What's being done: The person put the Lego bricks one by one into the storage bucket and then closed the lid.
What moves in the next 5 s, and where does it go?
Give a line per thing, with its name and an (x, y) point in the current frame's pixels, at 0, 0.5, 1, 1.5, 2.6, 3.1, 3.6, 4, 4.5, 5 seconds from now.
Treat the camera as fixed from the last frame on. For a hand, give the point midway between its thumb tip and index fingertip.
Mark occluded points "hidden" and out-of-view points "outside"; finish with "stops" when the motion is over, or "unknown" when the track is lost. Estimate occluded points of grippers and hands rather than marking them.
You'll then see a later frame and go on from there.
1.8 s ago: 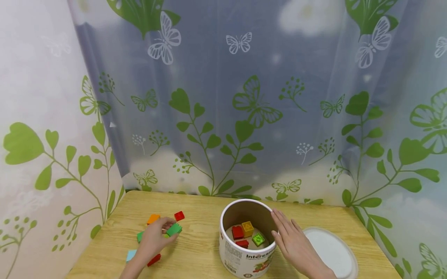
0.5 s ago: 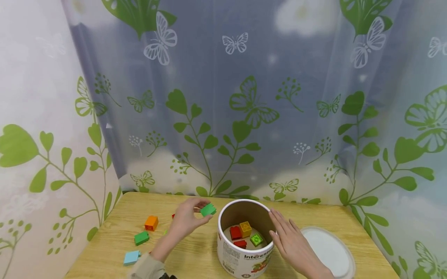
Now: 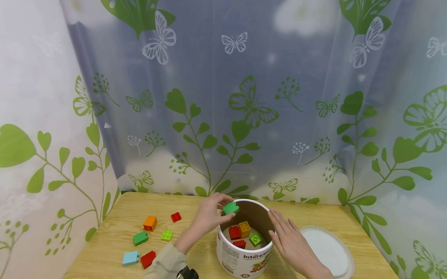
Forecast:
green Lego brick: (230, 208) (245, 217) (244, 235) hidden hidden hidden hidden hidden hidden hidden
flat lime green Lego brick: (167, 235) (167, 235) (167, 235) (167, 235) (167, 235) (167, 235) (167, 234) (175, 228) (183, 222) (189, 219)
left hand: (233, 205) (247, 213) (249, 213) (232, 199) (184, 213) (175, 226) (174, 230) (181, 225) (189, 219) (194, 215)

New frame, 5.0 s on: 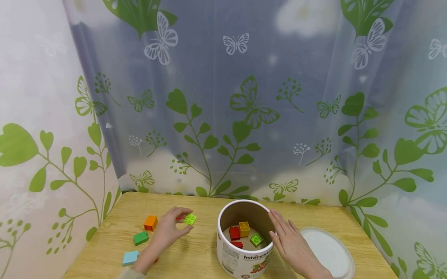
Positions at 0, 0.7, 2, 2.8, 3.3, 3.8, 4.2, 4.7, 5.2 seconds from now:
flat lime green Lego brick: (190, 219) (201, 213) (243, 212) (252, 247) stops
left hand: (195, 215) (205, 211) (244, 209) (249, 212) (232, 201) (202, 200) (184, 209) (167, 231) (160, 247)

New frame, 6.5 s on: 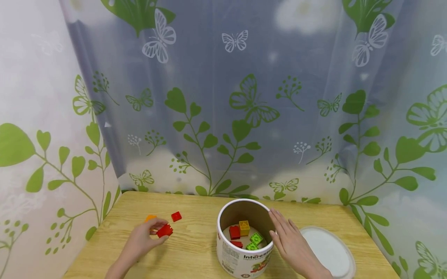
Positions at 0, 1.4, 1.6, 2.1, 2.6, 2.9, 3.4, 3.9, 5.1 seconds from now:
red Lego brick: (164, 231) (200, 209) (207, 207) (228, 204) (242, 214) (243, 218) (247, 240) stops
left hand: (172, 226) (205, 205) (212, 204) (232, 201) (244, 211) (246, 215) (246, 213) (237, 204) (171, 213)

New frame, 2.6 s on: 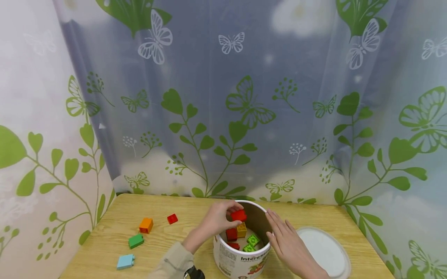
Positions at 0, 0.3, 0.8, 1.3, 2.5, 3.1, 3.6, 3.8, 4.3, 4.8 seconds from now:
red Lego brick: (239, 215) (240, 220) (244, 241) stops
light blue Lego brick: (126, 262) (126, 262) (126, 262) (126, 262) (126, 262) (126, 262) (125, 262) (125, 261) (128, 257) (139, 238)
left hand: (241, 212) (243, 216) (243, 215) (234, 206) (167, 215) (146, 234) (140, 251) (139, 251) (140, 248) (149, 231)

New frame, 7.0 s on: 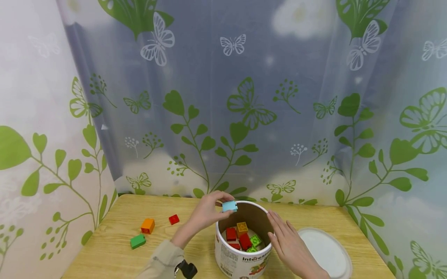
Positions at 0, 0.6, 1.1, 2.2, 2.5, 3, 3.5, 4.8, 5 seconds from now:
light blue Lego brick: (229, 206) (239, 221) (231, 244) stops
green Lego brick: (138, 241) (138, 241) (138, 241) (138, 241) (138, 241) (138, 241) (138, 241) (169, 221) (175, 218)
left hand: (233, 203) (243, 217) (241, 209) (180, 202) (162, 213) (147, 227) (148, 234) (176, 215) (182, 213)

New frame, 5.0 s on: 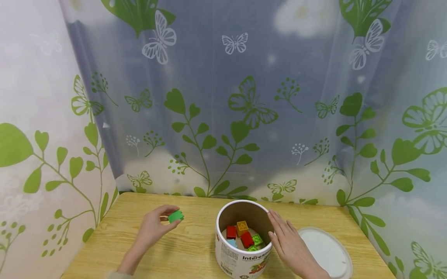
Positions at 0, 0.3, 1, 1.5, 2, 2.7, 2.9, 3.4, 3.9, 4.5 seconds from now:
green Lego brick: (175, 216) (187, 215) (217, 210) (235, 213) (240, 218) (240, 246) stops
left hand: (183, 211) (193, 210) (221, 207) (238, 209) (243, 214) (241, 207) (235, 202) (209, 194) (179, 195) (158, 211)

